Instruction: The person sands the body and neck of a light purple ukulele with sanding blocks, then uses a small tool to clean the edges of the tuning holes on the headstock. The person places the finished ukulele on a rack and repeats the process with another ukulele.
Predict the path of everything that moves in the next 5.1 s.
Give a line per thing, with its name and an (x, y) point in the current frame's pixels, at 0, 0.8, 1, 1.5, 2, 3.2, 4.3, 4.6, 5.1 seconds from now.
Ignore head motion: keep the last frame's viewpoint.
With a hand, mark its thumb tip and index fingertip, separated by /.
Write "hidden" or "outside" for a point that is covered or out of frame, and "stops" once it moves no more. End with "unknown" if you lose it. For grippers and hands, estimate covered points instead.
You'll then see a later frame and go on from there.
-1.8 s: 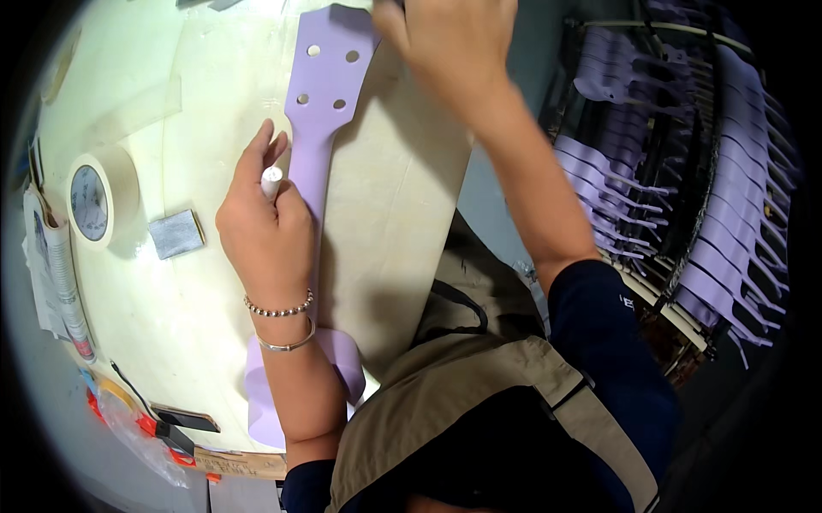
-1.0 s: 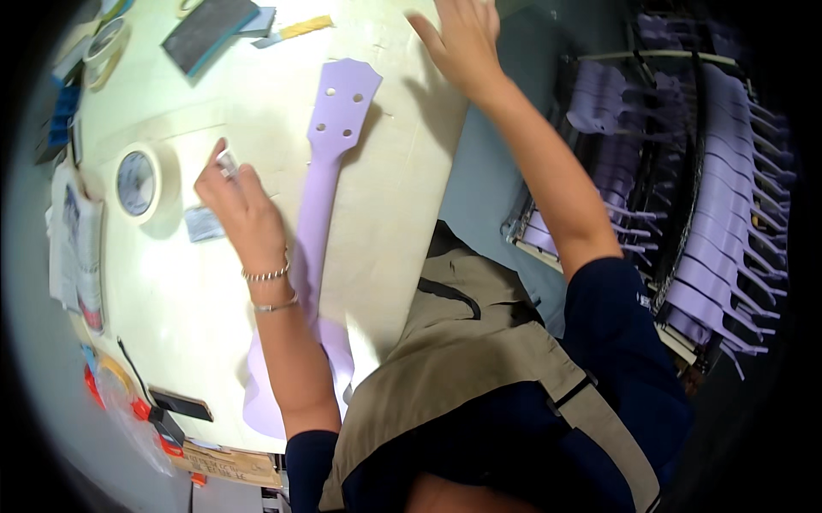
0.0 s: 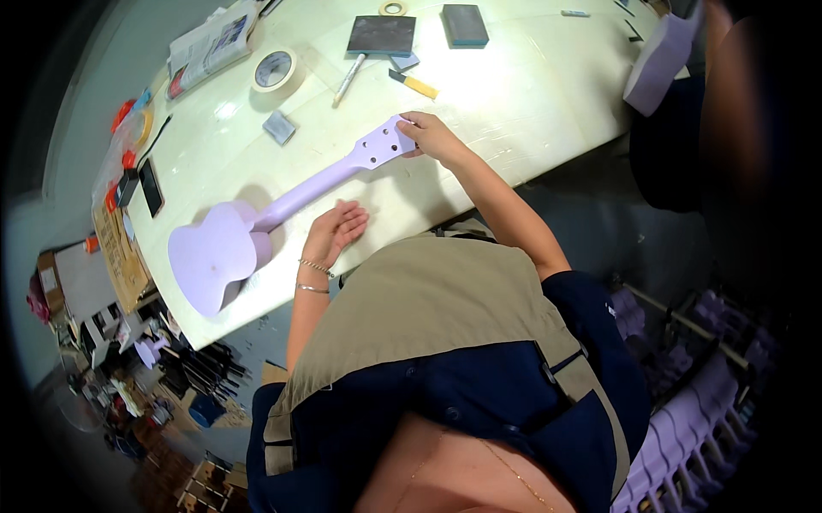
light purple ukulele: (270, 218) (204, 301) (196, 317) (185, 316) (188, 332) (191, 324) (217, 347) (216, 345) (217, 351)
left hand: (337, 203)/(355, 204) (179, 297)/(170, 278) (168, 316)/(159, 295) (160, 313)/(148, 292) (159, 355)/(141, 313) (165, 324)/(158, 311) (169, 400)/(175, 373) (173, 404)/(177, 375) (175, 414)/(178, 386)
right hand: (399, 120)/(395, 124) (447, 119)/(409, 122) (441, 116)/(401, 121) (442, 137)/(405, 132) (421, 191)/(403, 170) (400, 239)/(380, 135) (402, 199)/(375, 185) (389, 200)/(358, 204) (398, 190)/(386, 157)

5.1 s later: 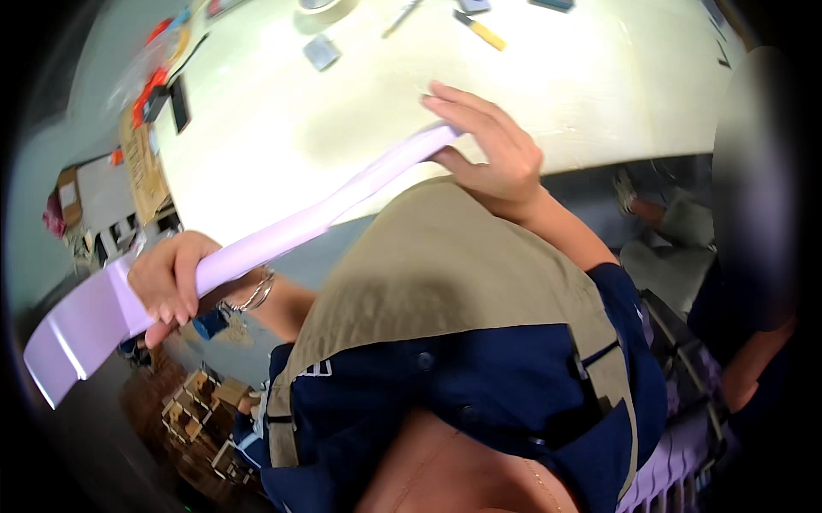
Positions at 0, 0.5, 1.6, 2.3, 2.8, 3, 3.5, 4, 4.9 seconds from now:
light purple ukulele: (216, 269) (133, 305) (493, 348) (394, 412) (209, 113) (194, 96) (213, 115) (203, 144) (212, 117)
small folded gray sandpaper: (474, 5) (474, 5) (474, 5) (474, 5) (474, 5) (474, 5) (474, 5) (479, 3) (260, 152)
left hand: (148, 345)/(155, 316) (161, 345)/(167, 314) (461, 423)/(472, 411) (419, 404)/(418, 371) (142, 82)/(137, 63) (128, 91)/(126, 79) (144, 102)/(122, 99) (136, 154)/(113, 153) (147, 47)/(133, 32)
right hand: (440, 141)/(434, 101) (439, 153)/(444, 117) (453, 432)/(463, 416) (446, 483)/(454, 465) (266, 152)/(319, 31) (465, 111)/(457, 94) (482, 63)/(480, 61) (471, 9)/outside (322, 161)/(289, 136)

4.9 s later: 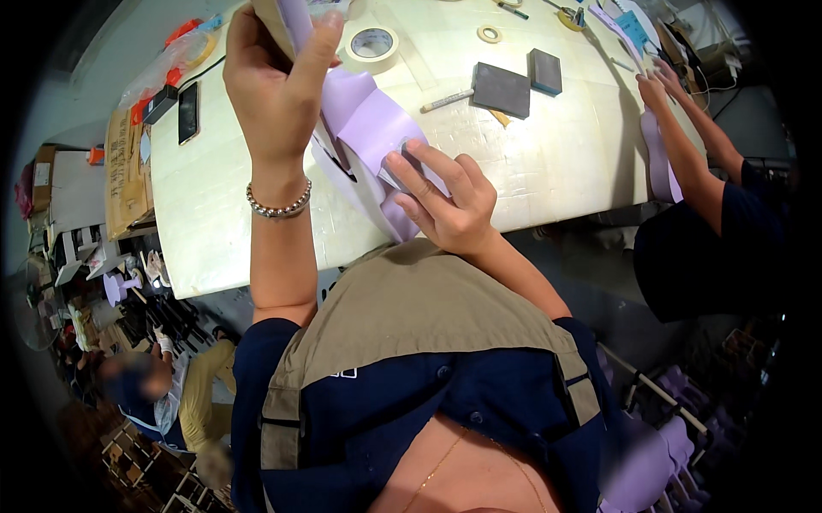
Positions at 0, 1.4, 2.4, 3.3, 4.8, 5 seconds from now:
light purple ukulele: (353, 115) (339, 114) (325, 109) (336, 121) (365, 104) (361, 105)
small folded gray sandpaper: (403, 160) (364, 133) (360, 117) (411, 170) (374, 89) (370, 96)
left hand: (330, 13)/outside (303, 5)/outside (288, 1)/outside (250, 7)/(245, 11) outside outside
right hand: (400, 190)/(394, 159) (383, 178)/(373, 149) (371, 157)/(362, 131) (419, 188)/(420, 154) (404, 126)/(383, 105) (399, 130)/(380, 111)

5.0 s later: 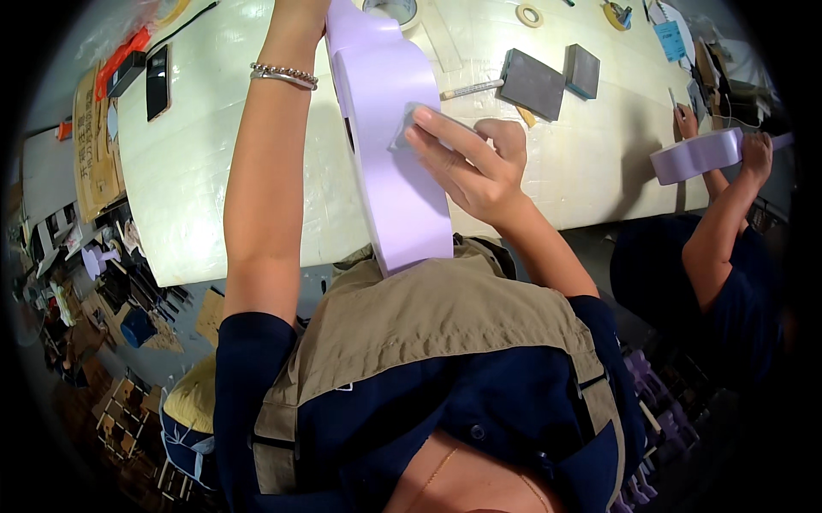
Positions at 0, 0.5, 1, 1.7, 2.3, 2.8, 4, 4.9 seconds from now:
light purple ukulele: (379, 96) (368, 79) (380, 95) (384, 94) (387, 94) (355, 89) (364, 71) (376, 76)
small folded gray sandpaper: (411, 126) (385, 108) (418, 161) (382, 151) (390, 160) (516, 126) (517, 152) (517, 152)
large gray and blue sanding pad: (530, 85) (530, 85) (530, 85) (530, 85) (530, 85) (530, 85) (418, 118) (482, 115)
right hand: (428, 147)/(412, 129) (409, 144)/(391, 122) (439, 184)/(421, 167) (418, 160)/(394, 151) (418, 174)/(398, 159) (521, 145)/(520, 126) (402, 157)/(379, 136) (450, 165)/(450, 114)

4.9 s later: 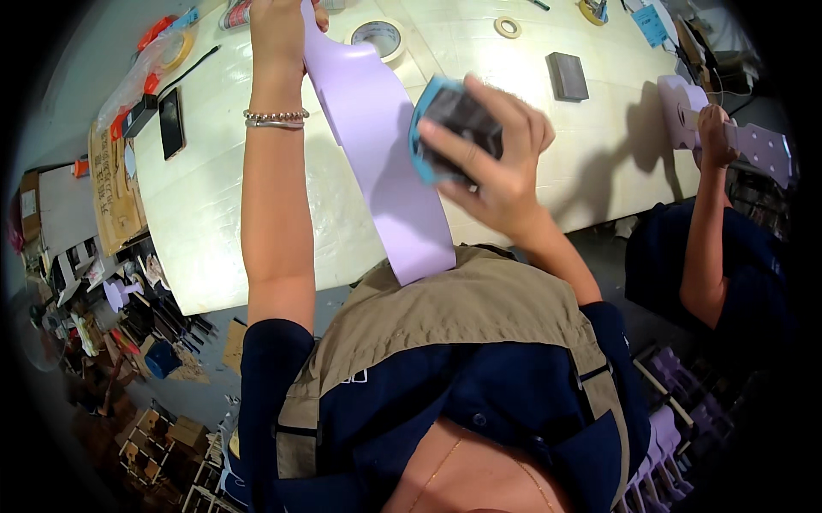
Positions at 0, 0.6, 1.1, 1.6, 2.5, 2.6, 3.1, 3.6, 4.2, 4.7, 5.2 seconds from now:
light purple ukulele: (362, 109) (374, 115) (399, 124) (410, 121) (272, 164) (277, 165) (292, 160) (293, 161) (271, 197) (262, 196) (316, 212)
large gray and blue sanding pad: (460, 131) (494, 184) (491, 162) (494, 168) (532, 111) stops
left hand: outside outside outside outside (157, 170)/(172, 156) (162, 188)/(178, 176) (152, 217)/(176, 196) (155, 226)/(177, 195) (163, 228)/(165, 198) (147, 253)/(155, 214) (162, 250)/(178, 209)
right hand: (437, 181)/(424, 135) (465, 228)/(460, 190) (447, 228)/(445, 171) (462, 216)/(461, 185) (495, 173)/(468, 170) (491, 179)/(456, 178) (519, 183)/(474, 166) (550, 208)/(497, 168) (507, 241)/(464, 170) (449, 227)/(475, 134) (468, 251)/(522, 188)

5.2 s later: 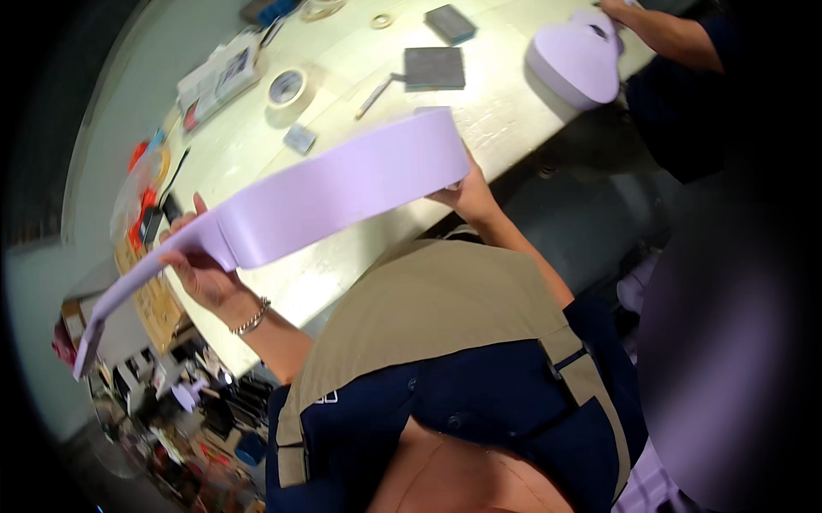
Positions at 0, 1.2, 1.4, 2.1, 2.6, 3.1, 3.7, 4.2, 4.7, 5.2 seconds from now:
light purple ukulele: (270, 215) (522, 309) (567, 306) (591, 336) stops
light purple ukulele: hidden (638, 297) (638, 297) (638, 297) (638, 297) (644, 299) (650, 310) (581, 296) (440, 245) (386, 197)
left hand: (162, 261)/(171, 238) (488, 304)/(510, 291) (479, 294)/(485, 278) (501, 312)/(494, 303) (502, 309)/(497, 302) (466, 322)/(460, 318) (477, 312)/(469, 301) (574, 314)/(591, 291) (390, 278)/(411, 257) (235, 197)/(243, 194)
right hand: (415, 198)/(435, 124) (544, 331)/(549, 330) (581, 328)/(584, 329) (603, 355)/(596, 362) (609, 356)/(602, 356) (674, 323)/(671, 334) (665, 310)/(670, 317) (663, 346)/(673, 314) (561, 276)/(587, 248) (542, 212)/(519, 197)

